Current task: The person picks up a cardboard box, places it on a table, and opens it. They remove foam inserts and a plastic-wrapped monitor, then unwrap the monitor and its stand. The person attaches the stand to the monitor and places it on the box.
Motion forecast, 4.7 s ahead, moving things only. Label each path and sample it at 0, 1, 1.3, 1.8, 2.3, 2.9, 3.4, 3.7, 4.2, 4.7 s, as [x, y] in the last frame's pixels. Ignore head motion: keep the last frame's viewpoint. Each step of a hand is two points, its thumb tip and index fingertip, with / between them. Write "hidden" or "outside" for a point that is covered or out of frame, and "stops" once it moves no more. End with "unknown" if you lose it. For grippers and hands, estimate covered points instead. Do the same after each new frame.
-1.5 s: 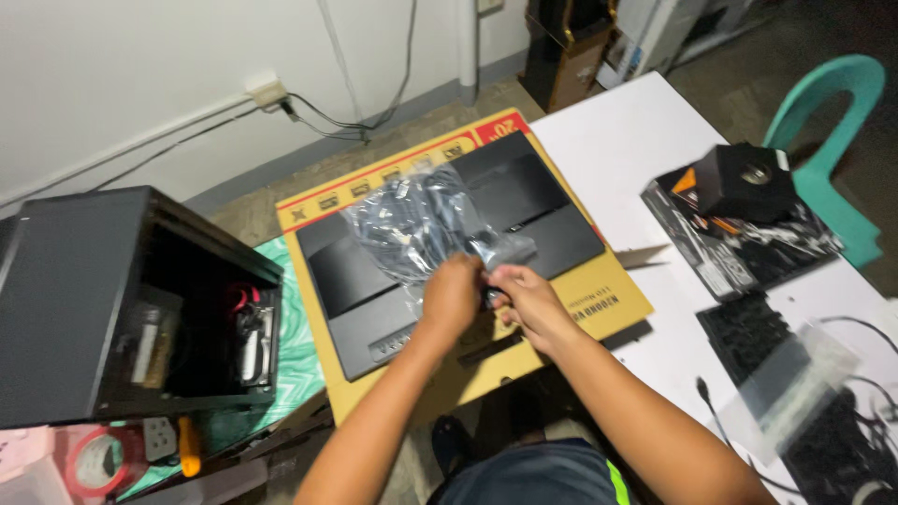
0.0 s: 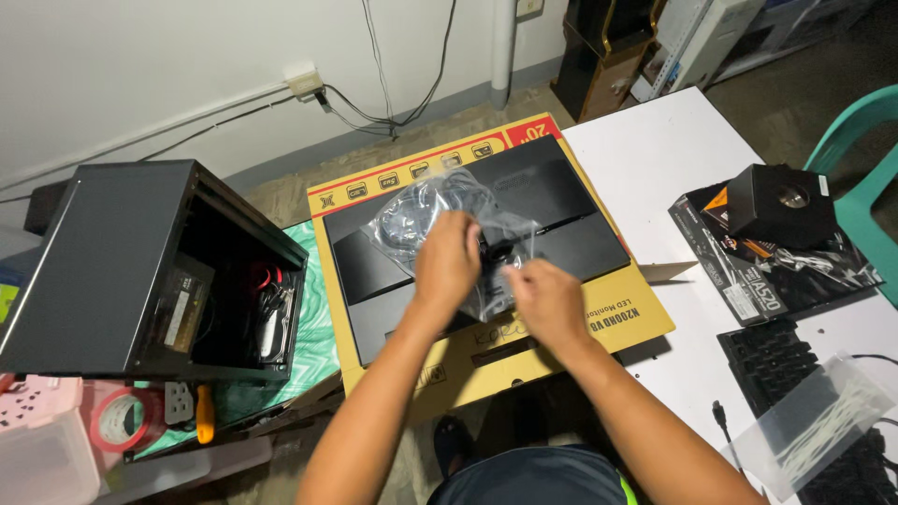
black power cord: [494, 260] [574, 289] [715, 319] [712, 327] stops
large clear plastic bag: [449, 238] [462, 244] [468, 246] [471, 247] [468, 246] [477, 242] [472, 236] [468, 236] [386, 206] [391, 199]
round black stand base: [432, 229] [432, 229] [432, 229] [432, 229] [432, 229] [471, 234] [459, 241] [463, 239] [524, 248] [597, 227]
black stand neck: hidden hidden hidden hidden hidden [511, 259] [517, 232] [525, 236] [588, 238] [664, 251]
coiled cable in small plastic bag: [418, 215] [418, 215] [418, 215] [418, 215] [418, 215] [418, 215] [448, 222] [453, 226] [514, 239] [582, 223]
left hand: [476, 229]/[470, 226] [457, 242]/[441, 216] [457, 250]/[441, 223] [459, 248]/[443, 221] [459, 251]/[445, 221] [420, 215]/[392, 196] [409, 206]/[398, 208] [397, 198]/[387, 203] [291, 179]/[278, 180] [296, 186]/[298, 176]
right hand: [510, 268]/[521, 274] [596, 292]/[580, 272] [732, 339]/[732, 316] [601, 301]/[586, 289] [517, 254]/[522, 232] [495, 276]/[509, 267] [484, 239]/[527, 211] [497, 240]/[510, 225] [571, 252]/[568, 232] [643, 255]/[644, 238]

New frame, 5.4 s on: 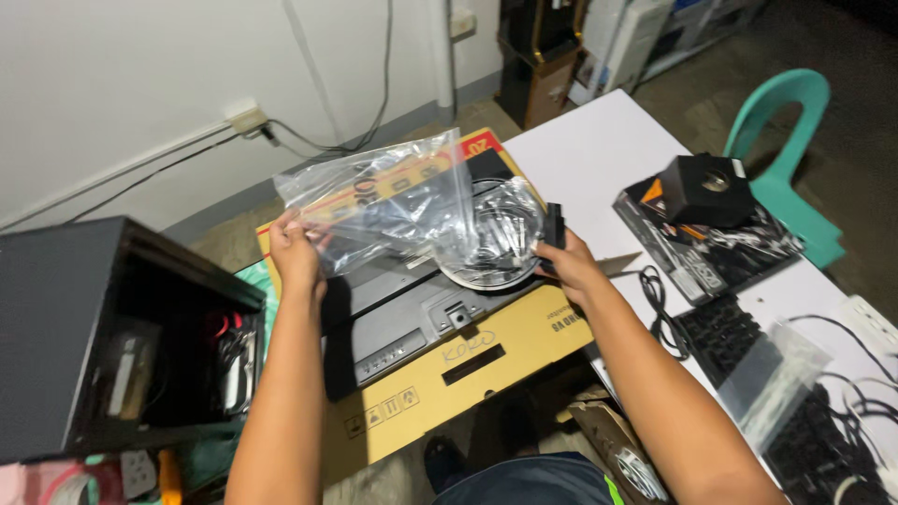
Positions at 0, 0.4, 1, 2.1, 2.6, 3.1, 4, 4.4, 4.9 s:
large clear plastic bag: [382, 203] [386, 229] [454, 241] [783, 335] stops
round black stand base: [488, 236] [434, 248] stops
black stand neck: [554, 236] [498, 234] [544, 182] [829, 345] [665, 276] [445, 244] [395, 252] [448, 224] [521, 221]
coiled cable in small plastic bag: [491, 229] [426, 239] [433, 238] [433, 238] [433, 238] [440, 223] [432, 237] [656, 206] [688, 301]
left hand: [293, 210]/[294, 197] [296, 230]/[299, 214] [366, 200]/[377, 187] [591, 237]/[597, 217] [481, 189]/[482, 179] [425, 222]/[419, 208] [390, 227]/[390, 228] [449, 208]/[446, 198] [530, 216]/[528, 203]
right hand: [531, 245]/[532, 230] [479, 240]/[480, 233] [519, 189]/[538, 180] [805, 330]/[832, 349] [649, 279]/[678, 264] [439, 222]/[458, 188] [457, 208]/[461, 204] [696, 209]/[702, 207] [725, 304]/[735, 304]

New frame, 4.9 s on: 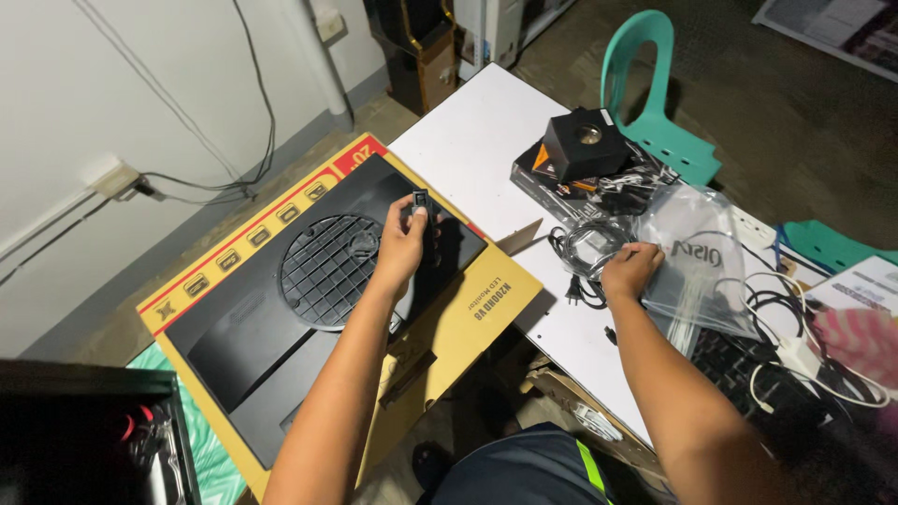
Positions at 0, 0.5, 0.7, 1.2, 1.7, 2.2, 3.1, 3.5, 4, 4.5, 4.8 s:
round black stand base: [337, 272] [337, 272] [337, 272] [322, 272] [311, 265] [285, 271] [256, 297] [269, 293] [288, 300] [270, 303] [272, 305]
black stand neck: [420, 217] [410, 218] [385, 237] [324, 236] [325, 208] [331, 155] [328, 241] [304, 271] [283, 303] [274, 313] [281, 299]
left hand: [425, 211]/[421, 198] [419, 212]/[415, 199] [378, 221]/[371, 206] [310, 340]/[315, 286] [312, 299]/[318, 264] [213, 278]/[223, 263] [169, 329]/[231, 280] [219, 307]/[258, 278] [211, 303]/[261, 275] [200, 316]/[247, 280] [209, 312]/[257, 278]
right hand: [626, 242]/[634, 239] [508, 221]/[510, 206] [386, 252]/[391, 223] [317, 258]/[308, 220] [317, 222]/[316, 192] [319, 168]/[320, 136] [318, 252]/[319, 236] [307, 283]/[299, 256] [296, 326]/[281, 297] [284, 340]/[268, 302] [287, 327]/[271, 283]

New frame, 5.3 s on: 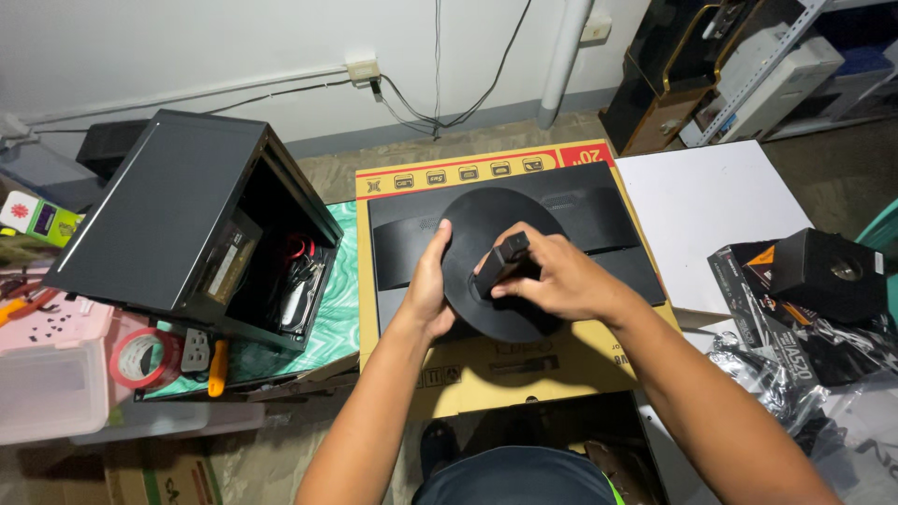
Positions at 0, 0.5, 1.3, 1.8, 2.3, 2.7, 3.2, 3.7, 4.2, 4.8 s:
round black stand base: [508, 262] [512, 255] [506, 255] [506, 255] [501, 251] [503, 252] [487, 226] [493, 234] [475, 232] [470, 232]
black stand neck: [501, 264] [515, 244] [503, 239] [498, 243] [493, 251] [495, 248] [483, 245] [505, 231] [509, 221] [494, 227]
left hand: [444, 225]/[485, 228] [454, 219]/[493, 221] [456, 226]/[470, 240] [453, 235]/[459, 241] [454, 217]/[454, 221] [456, 221]/[450, 227] [432, 210]/[448, 209] [447, 220]/[449, 213] [433, 224]/[435, 213] [427, 214]/[436, 209]
right hand: [498, 290]/[500, 255] [498, 263]/[490, 223] [468, 235]/[487, 256] [465, 240]/[484, 262] [462, 251]/[485, 272] [461, 254]/[476, 268] [635, 139]/[559, 152] [469, 235]/[494, 242] [500, 217]/[502, 195] [488, 236]/[483, 211]

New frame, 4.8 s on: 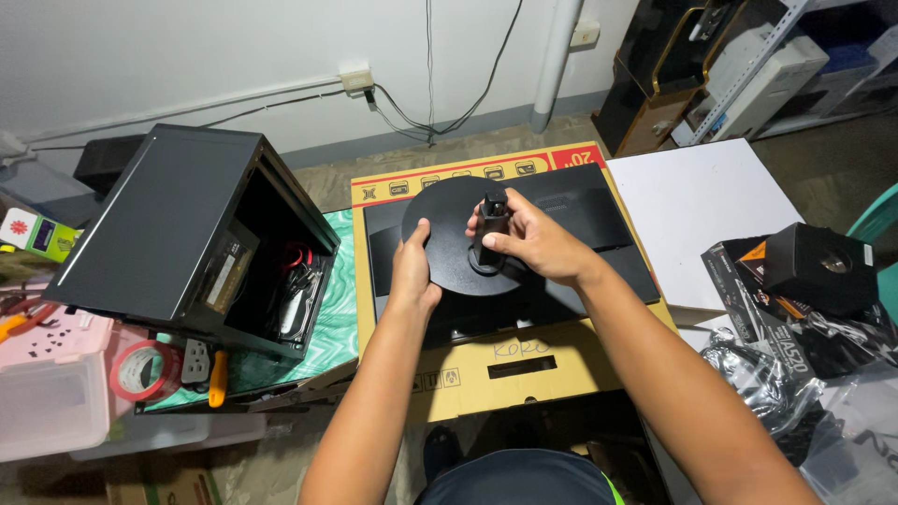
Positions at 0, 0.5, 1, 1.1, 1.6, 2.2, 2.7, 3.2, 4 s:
round black stand base: [467, 236] [487, 251] [484, 244] [482, 241] [473, 214] [485, 230] [488, 233] [482, 235] [489, 238]
black stand neck: [491, 230] [480, 253] [476, 254] [474, 250] [470, 215] [478, 219] [490, 218] [487, 232] [502, 226]
left hand: [424, 219]/[433, 214] [445, 215]/[459, 227] [444, 205]/[453, 209] [443, 200]/[452, 205] [429, 179]/[435, 184] [448, 188]/[453, 194] [445, 195]/[451, 197] [438, 199]/[446, 197] [440, 207]/[445, 210]
right hand: [485, 239]/[479, 215] [487, 272]/[466, 252] [482, 271]/[466, 250] [479, 268]/[464, 245] [447, 239]/[444, 224] [451, 229]/[461, 231] [465, 203]/[478, 225] [465, 228]/[471, 220] [477, 204]/[488, 232]

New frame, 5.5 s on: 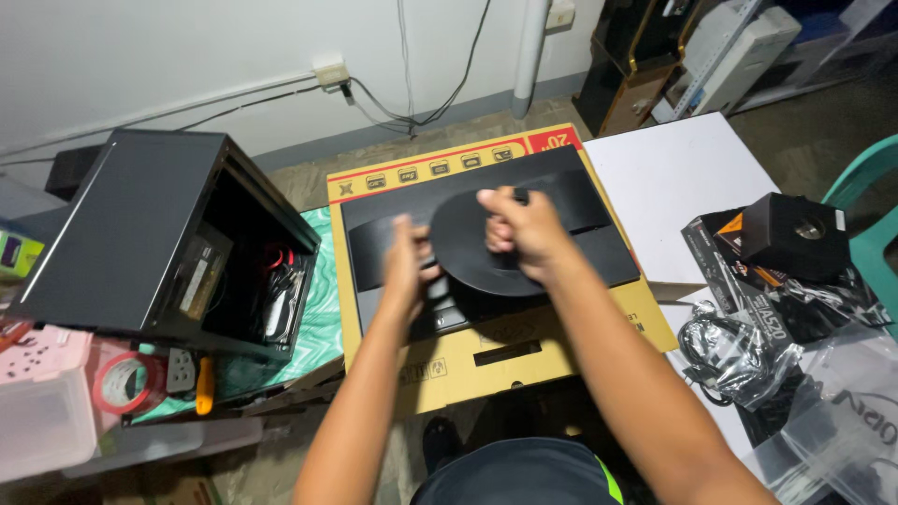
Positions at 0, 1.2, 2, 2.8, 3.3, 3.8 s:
round black stand base: [491, 243] [491, 220] [480, 221] stops
black stand neck: [515, 210] [484, 203] [470, 223] stops
left hand: [401, 222]/[426, 231] [363, 360]/[373, 358] [368, 362]/[382, 345] [400, 371]/[342, 311] [379, 359]/[341, 308] [463, 353]/[446, 318]
right hand: [482, 197]/[507, 216] [451, 187]/[455, 207] [651, 255]/[654, 285] [608, 321]/[627, 246] [598, 322]/[617, 259] [467, 248]/[490, 206]

